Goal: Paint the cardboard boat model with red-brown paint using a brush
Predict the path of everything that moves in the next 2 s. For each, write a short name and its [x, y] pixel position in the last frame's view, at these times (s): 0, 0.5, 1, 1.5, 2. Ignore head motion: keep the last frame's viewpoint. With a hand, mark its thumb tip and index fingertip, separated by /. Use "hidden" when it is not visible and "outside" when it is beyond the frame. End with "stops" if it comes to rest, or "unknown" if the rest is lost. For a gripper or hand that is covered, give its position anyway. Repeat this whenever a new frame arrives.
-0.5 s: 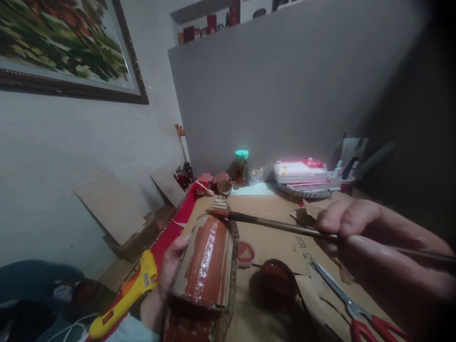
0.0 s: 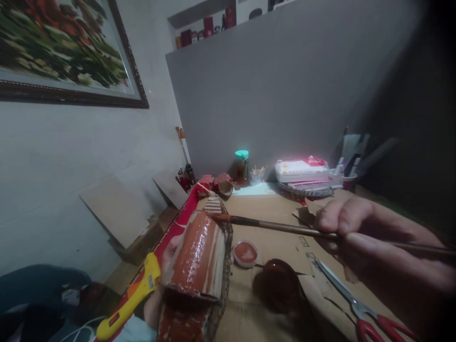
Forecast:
long wooden paintbrush: [326, 235] [333, 231] [341, 231] [341, 234] [349, 225]
right hand: [340, 230]/[345, 239] [349, 226]/[358, 231] [349, 227]/[353, 231] [351, 229]/[357, 234] [360, 218]/[369, 226]

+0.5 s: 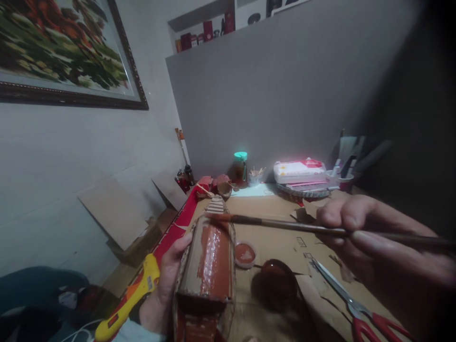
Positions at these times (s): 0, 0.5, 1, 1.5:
long wooden paintbrush: [326, 231] [334, 232] [334, 234] [342, 225]
left hand: [196, 235]/[210, 236] [192, 240]/[213, 233] [191, 238]/[204, 235] [187, 241]/[200, 237]
right hand: [341, 227]/[350, 231] [341, 228]/[346, 231] [343, 229]/[349, 234] [351, 219]/[360, 226]

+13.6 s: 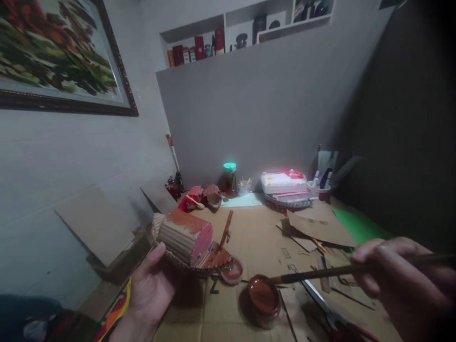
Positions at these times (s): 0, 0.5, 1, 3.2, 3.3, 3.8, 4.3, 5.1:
cardboard boat model: [189, 245] [190, 244] [197, 251] [192, 224] [187, 222] [188, 222] [194, 221] [200, 220]
long wooden paintbrush: hidden hidden [384, 272] [378, 317] [394, 306] [392, 307] [383, 306] hidden
left hand: [164, 245]/[162, 226] [165, 246]/[165, 223] [176, 256]/[169, 224] [169, 237]/[181, 233] [167, 236]/[182, 233] [166, 238]/[183, 231] [171, 238]/[182, 231] [177, 238]/[180, 227]

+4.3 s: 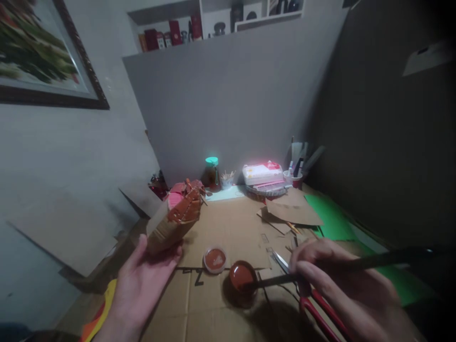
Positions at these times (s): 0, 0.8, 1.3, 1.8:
long wooden paintbrush: [331, 269] hidden hidden [337, 245]
left hand: [150, 237]/[162, 229] [156, 237]/[160, 225] [158, 238]/[159, 232] [161, 241]/[161, 243]

